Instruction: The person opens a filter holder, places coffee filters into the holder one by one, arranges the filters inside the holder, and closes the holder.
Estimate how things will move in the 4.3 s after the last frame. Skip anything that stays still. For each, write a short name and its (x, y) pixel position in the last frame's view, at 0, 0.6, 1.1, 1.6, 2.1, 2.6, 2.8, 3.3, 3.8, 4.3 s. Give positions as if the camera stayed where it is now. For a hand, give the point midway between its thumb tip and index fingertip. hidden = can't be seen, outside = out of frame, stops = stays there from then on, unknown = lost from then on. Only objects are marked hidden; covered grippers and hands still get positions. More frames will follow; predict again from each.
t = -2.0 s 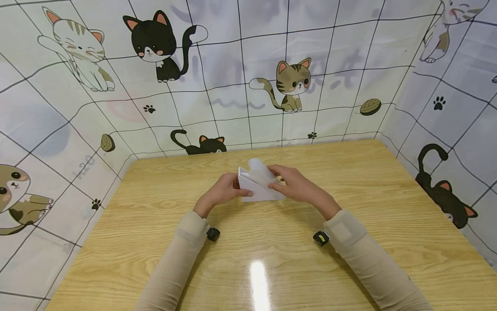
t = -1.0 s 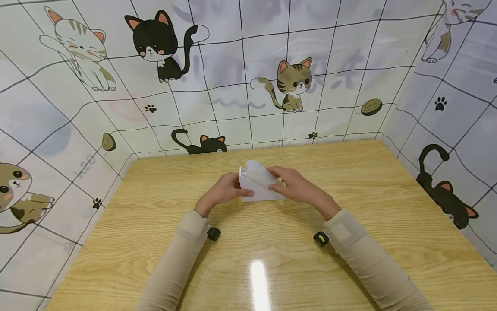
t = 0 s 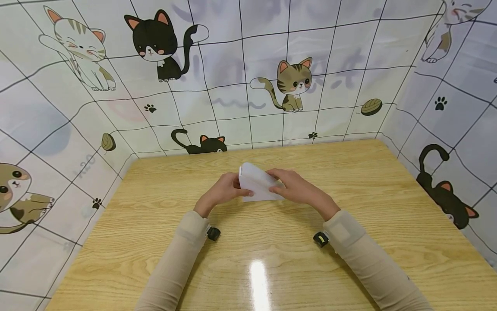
left hand: (257, 189) (257, 189) (257, 189) (257, 189) (257, 189) (257, 189) (257, 189) (257, 189) (231, 180) (197, 130)
right hand: (270, 182) (270, 183) (271, 183) (271, 183) (271, 184) (270, 184) (271, 184) (271, 184) (301, 164) (334, 113)

